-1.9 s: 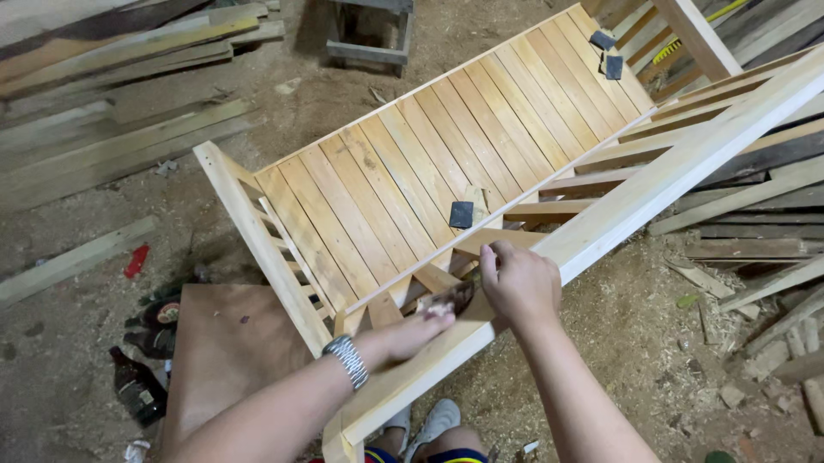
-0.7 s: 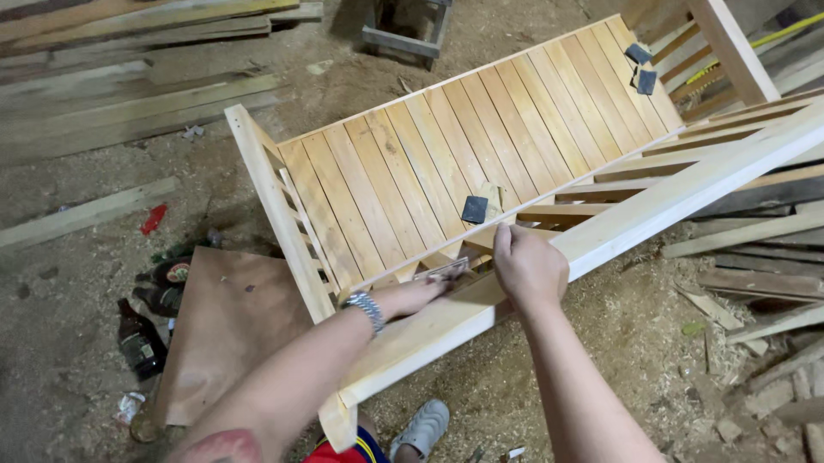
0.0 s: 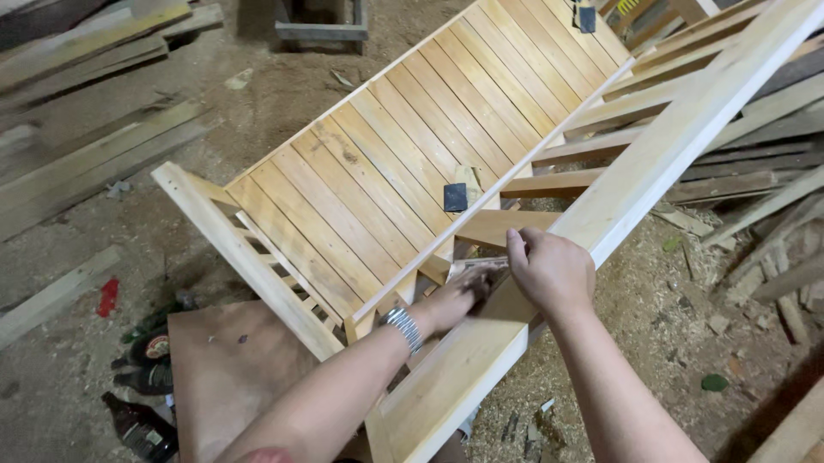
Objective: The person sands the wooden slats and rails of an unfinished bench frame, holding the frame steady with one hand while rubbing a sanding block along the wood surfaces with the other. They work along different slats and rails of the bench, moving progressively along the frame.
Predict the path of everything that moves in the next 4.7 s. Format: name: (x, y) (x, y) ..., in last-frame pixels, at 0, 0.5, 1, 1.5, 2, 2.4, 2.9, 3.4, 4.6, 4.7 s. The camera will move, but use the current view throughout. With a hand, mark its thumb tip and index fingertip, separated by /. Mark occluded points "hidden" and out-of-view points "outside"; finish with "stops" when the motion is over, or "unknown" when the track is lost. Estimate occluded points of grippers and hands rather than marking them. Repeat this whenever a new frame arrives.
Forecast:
worn reddish-brown sandpaper pad: (476, 273) (478, 279) (480, 284) (473, 291) (476, 282) (477, 290) (477, 290) (481, 292) (430, 269) (433, 273)
left hand: (483, 290)/(489, 279) (490, 297)/(502, 285) (483, 307)/(495, 289) (476, 303)/(486, 281) (481, 300)/(488, 272) (483, 304)/(491, 278) (479, 311)/(490, 285) (477, 314)/(494, 288) (444, 277)/(449, 265) (443, 278)/(451, 270)
right hand: (512, 235)/(519, 248) (512, 238)/(524, 253) (513, 240)/(525, 256) (513, 244)/(527, 257) (545, 240)/(555, 229) (599, 251)/(630, 221) (569, 282)/(614, 253) (565, 284)/(583, 254) (561, 283)/(572, 264) (557, 284)/(569, 265)

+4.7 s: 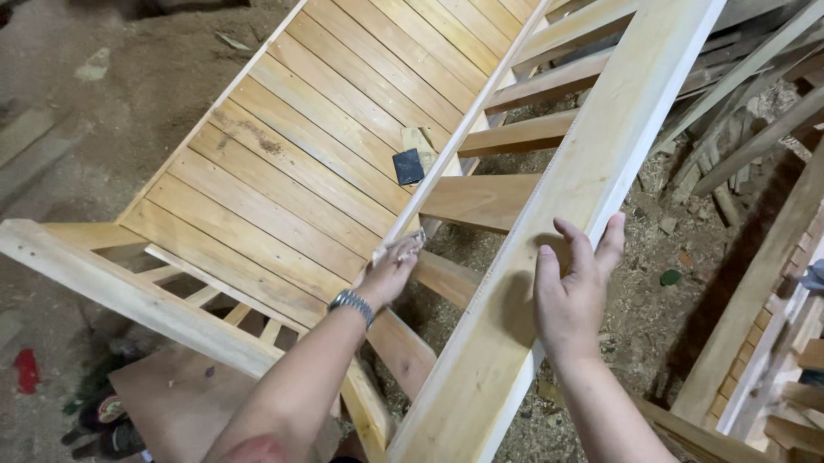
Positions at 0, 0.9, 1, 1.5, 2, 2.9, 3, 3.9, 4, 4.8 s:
left hand: (411, 254)/(417, 241) (405, 250)/(403, 261) (409, 258)/(404, 253) (410, 248)/(406, 244) (409, 249)/(408, 248) (413, 244)/(408, 238) (415, 256)/(404, 265) (411, 254)/(406, 271) (417, 262)/(411, 269) (426, 241)/(424, 243)
right hand: (545, 249)/(553, 223) (545, 249)/(550, 225) (543, 249)/(549, 223) (542, 246)/(547, 222) (540, 248)/(546, 224) (535, 251)/(554, 213) (533, 247)/(554, 211) (526, 250)/(538, 215) stops

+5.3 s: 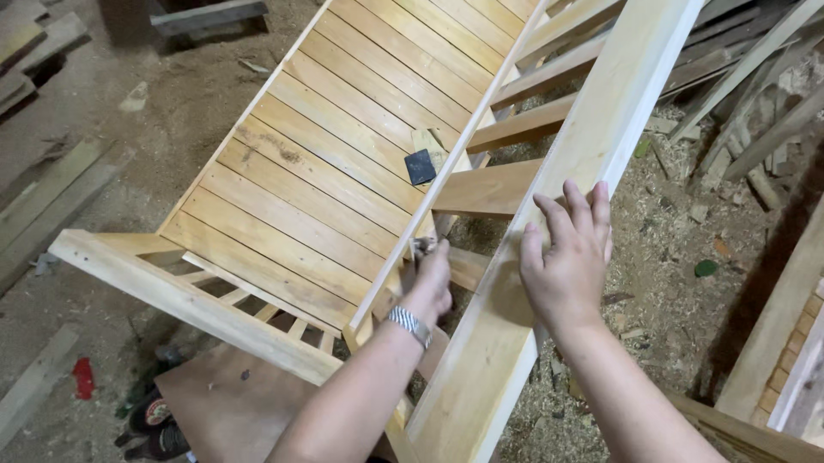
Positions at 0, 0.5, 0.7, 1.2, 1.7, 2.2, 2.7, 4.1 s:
worn reddish-brown sandpaper pad: (424, 247) (431, 252) (427, 246) (417, 242) (417, 244) (426, 244) (428, 244) (468, 249)
left hand: (446, 238)/(437, 245) (448, 243)/(435, 239) (451, 245)/(450, 246) (436, 238)/(426, 234) (434, 234)/(431, 231) (447, 241)/(449, 242) (449, 241)/(435, 234) (473, 271)/(490, 246)

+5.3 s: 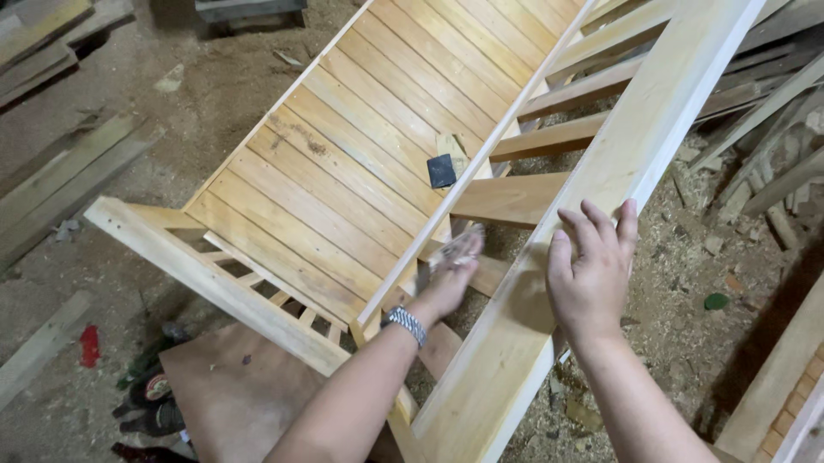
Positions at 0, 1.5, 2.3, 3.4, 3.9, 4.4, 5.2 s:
worn reddish-brown sandpaper pad: (457, 248) (481, 264) (483, 267) (447, 262) (443, 251) (445, 255) (442, 284)
left hand: (471, 262)/(479, 237) (482, 278)/(499, 255) (480, 294)/(501, 257) (470, 274)/(466, 246) (460, 251)/(461, 251) (460, 250)/(447, 249) (442, 243)/(458, 245)

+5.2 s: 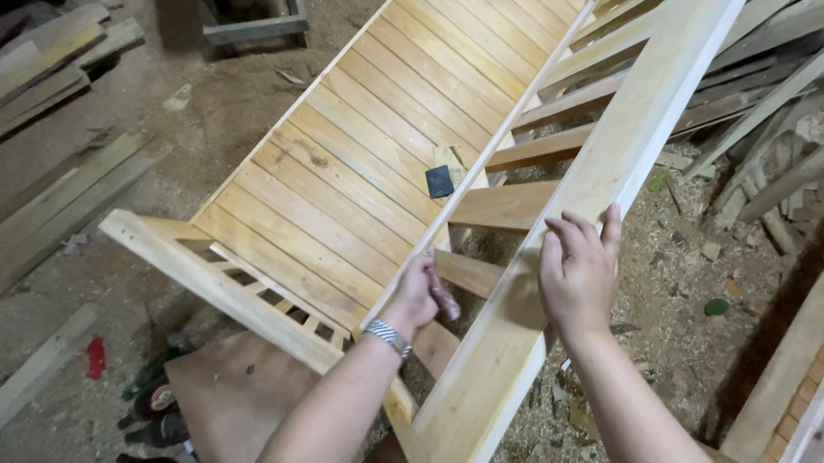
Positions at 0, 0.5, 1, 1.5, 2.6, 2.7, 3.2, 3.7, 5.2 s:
worn reddish-brown sandpaper pad: (440, 291) (416, 285) (434, 319) (428, 311) (430, 313) (429, 317) (444, 310) (446, 315) (445, 325)
left hand: (439, 251)/(456, 253) (393, 267)/(421, 262) (449, 331)/(458, 302) (452, 323)/(465, 305) (435, 328)/(449, 296) (445, 332)/(456, 294) (448, 332)/(454, 303) (447, 326)/(458, 303) (450, 355)/(450, 315)
right hand: (551, 236)/(548, 223) (551, 226)/(549, 215) (557, 225)/(552, 216) (551, 221)/(548, 211) (471, 295)/(480, 297) (468, 302)/(481, 302) (475, 283)/(494, 273) (483, 290)/(502, 280) (487, 288)/(505, 275)

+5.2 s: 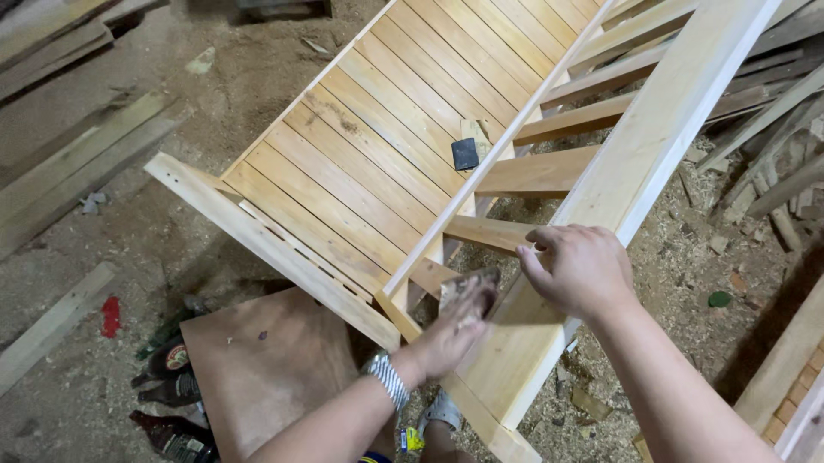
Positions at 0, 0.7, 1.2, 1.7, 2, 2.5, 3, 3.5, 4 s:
worn reddish-brown sandpaper pad: (469, 291) (445, 272) (437, 267) (445, 279) (444, 275) (444, 284) (434, 273) (449, 275) (444, 284)
left hand: (474, 318)/(474, 283) (467, 296)/(470, 265) (451, 286)/(460, 259) (449, 291)/(463, 267) (450, 292)/(458, 267) (453, 301)/(461, 273) (449, 295)/(457, 268) (456, 289)/(473, 271) (446, 305)/(468, 277)

